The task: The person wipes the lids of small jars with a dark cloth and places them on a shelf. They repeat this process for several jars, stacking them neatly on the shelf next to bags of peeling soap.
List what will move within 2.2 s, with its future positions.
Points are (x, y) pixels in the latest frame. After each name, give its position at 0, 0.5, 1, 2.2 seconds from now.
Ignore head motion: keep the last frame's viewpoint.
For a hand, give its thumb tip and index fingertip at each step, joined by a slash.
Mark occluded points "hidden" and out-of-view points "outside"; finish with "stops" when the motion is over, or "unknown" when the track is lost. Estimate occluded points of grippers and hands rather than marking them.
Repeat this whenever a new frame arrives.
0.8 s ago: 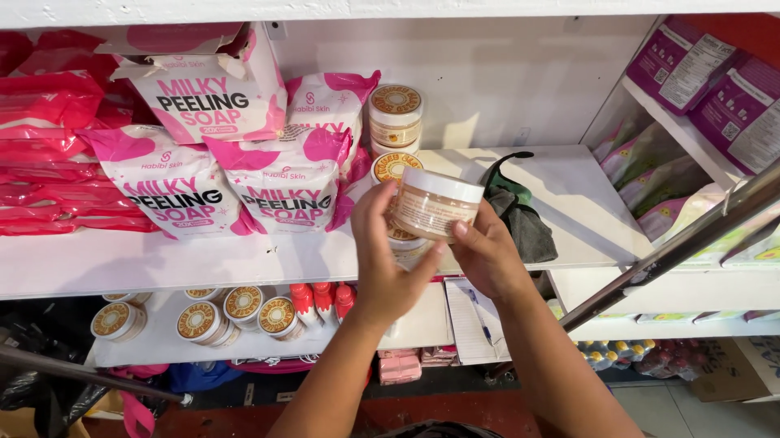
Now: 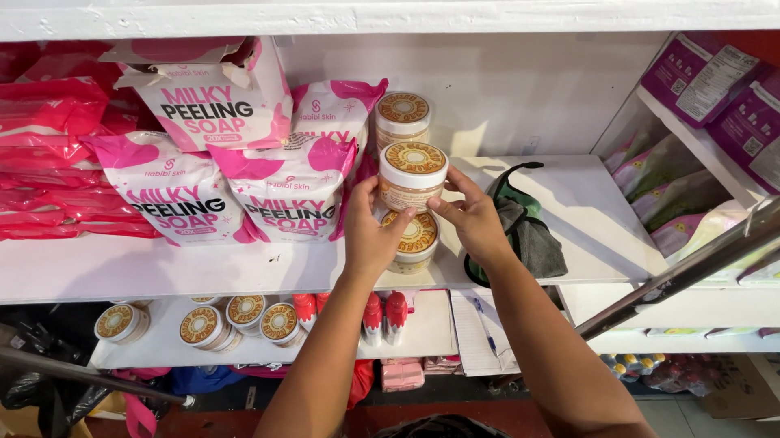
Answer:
small jar with white and gold lid: (412, 175) (406, 165) stops
left hand: (413, 209)/(380, 179) (410, 196)/(376, 169) (405, 194)/(374, 160) (400, 193)/(372, 157)
right hand: (429, 202)/(440, 166) (423, 190)/(436, 153) (420, 188)/(440, 151) (414, 187)/(434, 152)

